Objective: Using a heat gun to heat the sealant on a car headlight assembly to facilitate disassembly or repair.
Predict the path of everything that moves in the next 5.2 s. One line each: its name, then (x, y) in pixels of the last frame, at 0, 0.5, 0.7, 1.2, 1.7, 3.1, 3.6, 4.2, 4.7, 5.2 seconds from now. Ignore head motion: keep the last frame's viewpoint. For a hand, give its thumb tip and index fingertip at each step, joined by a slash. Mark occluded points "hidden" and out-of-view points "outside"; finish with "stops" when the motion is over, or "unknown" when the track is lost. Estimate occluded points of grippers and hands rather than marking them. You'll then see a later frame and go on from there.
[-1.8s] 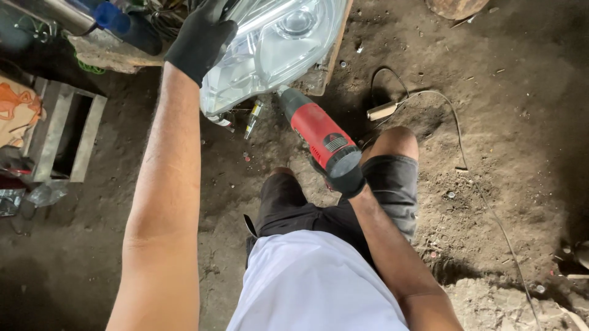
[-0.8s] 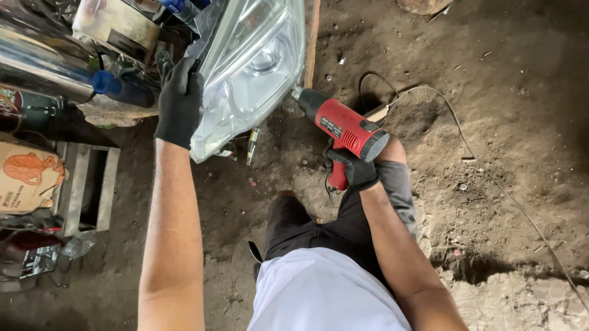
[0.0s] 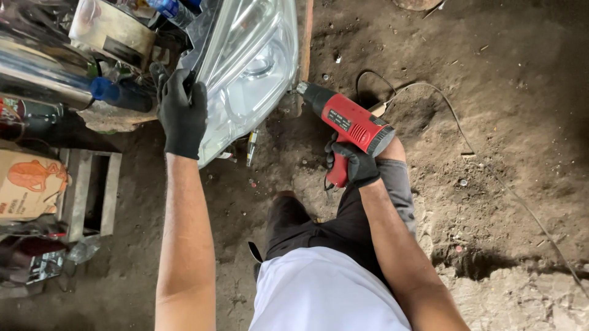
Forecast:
red heat gun: (350, 123) (349, 122) (350, 120) (345, 123) (346, 122) (355, 116) (332, 124) (343, 128) (347, 126) (314, 136)
car headlight assembly: (244, 66) (243, 70) (242, 68) (243, 67) (245, 67) (256, 55) (243, 62) (233, 67) (230, 74) (224, 79)
left hand: (199, 83)/(188, 72) (206, 92)/(193, 79) (209, 99)/(193, 84) (210, 100)/(193, 83) (210, 100)/(194, 85) (203, 87)/(201, 80) unknown
right hand: (335, 148)/(335, 135) (337, 148)/(336, 137) (339, 147)/(338, 135) (335, 151)/(334, 138) (337, 150)/(336, 139) (331, 151)/(330, 141) (323, 157)/(319, 155) (337, 153)/(338, 131) (334, 154)/(331, 141) (315, 169)/(311, 156)

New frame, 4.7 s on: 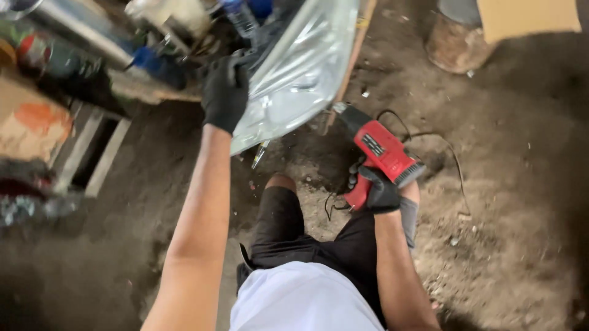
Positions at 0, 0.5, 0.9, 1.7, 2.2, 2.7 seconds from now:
red heat gun: (381, 151) (354, 149) (344, 155) (289, 199) (304, 188) (319, 179)
car headlight assembly: (296, 69) (292, 71) (296, 63) (308, 56) (293, 69) (296, 78)
left hand: (240, 68)/(237, 57) (247, 70)/(240, 62) (251, 62)/(242, 41) (281, 52)/(276, 33) (266, 65)/(262, 46) (265, 68)/(264, 50)
right hand: (361, 171)/(360, 159) (345, 179)/(345, 166) (340, 187)/(338, 176) (309, 209)/(300, 202) (318, 215)/(313, 204) (334, 204)/(327, 198)

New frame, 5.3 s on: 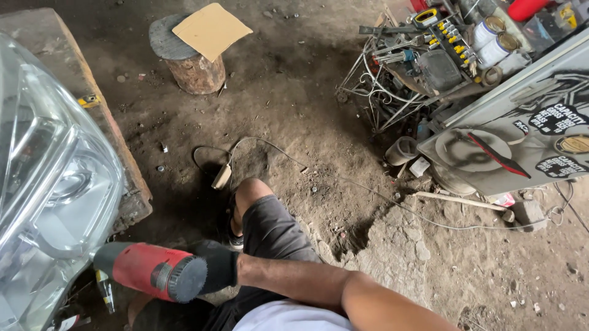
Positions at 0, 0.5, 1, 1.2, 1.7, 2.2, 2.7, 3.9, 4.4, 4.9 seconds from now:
red heat gun: (145, 268) (158, 241) (158, 247) (176, 235) (172, 220) (191, 197) (206, 174) (202, 127) (197, 108) (191, 110)
car headlight assembly: hidden hidden (23, 208) (47, 203) (41, 205) (48, 202) (52, 208) (65, 210) (51, 211) (55, 209)
right hand: (192, 288)/(193, 280) (189, 265)/(181, 256) (185, 254)/(177, 243) (192, 252)/(182, 241) (185, 245)/(169, 231) (203, 226)/(201, 219) (214, 199)/(208, 192) (214, 153)/(205, 150) (207, 131)/(197, 128) (207, 133)/(195, 129)

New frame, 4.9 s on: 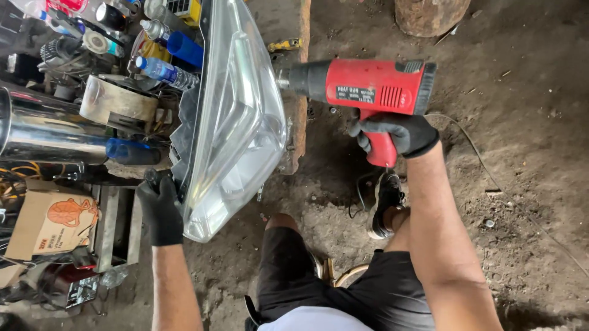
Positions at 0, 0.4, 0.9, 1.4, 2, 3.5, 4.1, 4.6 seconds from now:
red heat gun: (366, 87) (364, 89) (363, 73) (363, 80) (362, 95) (359, 106) (353, 112) (355, 115)
left hand: (169, 179)/(168, 195) (168, 186)/(161, 190) (170, 187)/(165, 191) (166, 180)/(163, 179) (159, 169)/(155, 172) (154, 147)/(150, 151) stops
right hand: (368, 125)/(359, 112) (364, 128)/(355, 114) (356, 113)/(350, 99) (361, 118)/(355, 105) (367, 131)/(358, 120) (357, 140)/(352, 129) (357, 145)/(351, 129) (358, 146)/(354, 132)

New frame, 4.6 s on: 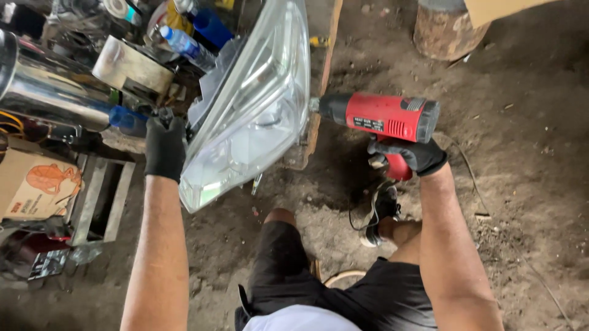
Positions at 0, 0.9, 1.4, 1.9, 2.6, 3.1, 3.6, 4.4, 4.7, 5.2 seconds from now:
red heat gun: (380, 117) (373, 122) (365, 126) (357, 145) (354, 155) (324, 173) (315, 179) (343, 163) (321, 175) (295, 191)
car headlight assembly: (252, 110) (248, 103) (244, 96) (250, 93) (256, 87) (256, 82) (258, 84) (258, 82) (257, 82) (262, 76)
left hand: (177, 119)/(171, 121) (177, 116)/(163, 110) (184, 105)/(155, 94) (197, 95)/(177, 85) (211, 91)/(188, 77) (211, 89)/(193, 71) (209, 92)/(213, 82) (206, 91)/(210, 84) (206, 92)/(210, 84) (213, 87)/(216, 78)
right hand: (379, 147)/(376, 134) (367, 151)/(363, 142) (355, 156)/(355, 148) (347, 172)/(348, 159) (349, 183)/(350, 176) (319, 202)/(321, 195) (313, 211)/(311, 204) (335, 193)/(339, 186) (320, 203)/(320, 196) (320, 239)/(302, 217)

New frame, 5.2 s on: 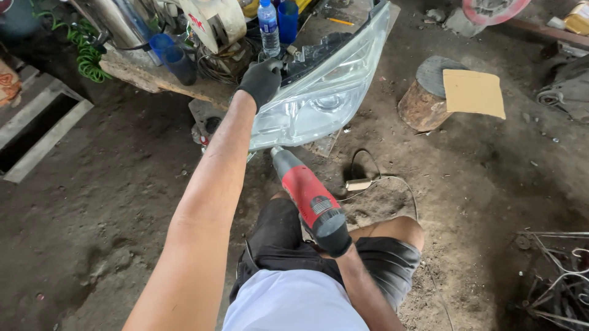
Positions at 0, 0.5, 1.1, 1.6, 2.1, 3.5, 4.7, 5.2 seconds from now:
red heat gun: (306, 190) (290, 196) (280, 199) (311, 179) (326, 171) (360, 164) (351, 172) (326, 180)
left hand: (276, 72)/(281, 68) (272, 74)/(279, 67) (275, 78)/(282, 71) (276, 81)/(282, 74) (272, 83)/(278, 74) (270, 83)/(276, 74) (271, 78)/(272, 72) (273, 77)/(271, 71)
right hand: (310, 241)/(304, 216) (325, 213)/(305, 205) (305, 221)/(294, 210) (308, 212)/(305, 197) (318, 198)/(319, 184) (343, 187)/(347, 180) (338, 195)/(344, 183) (319, 205)/(321, 191)

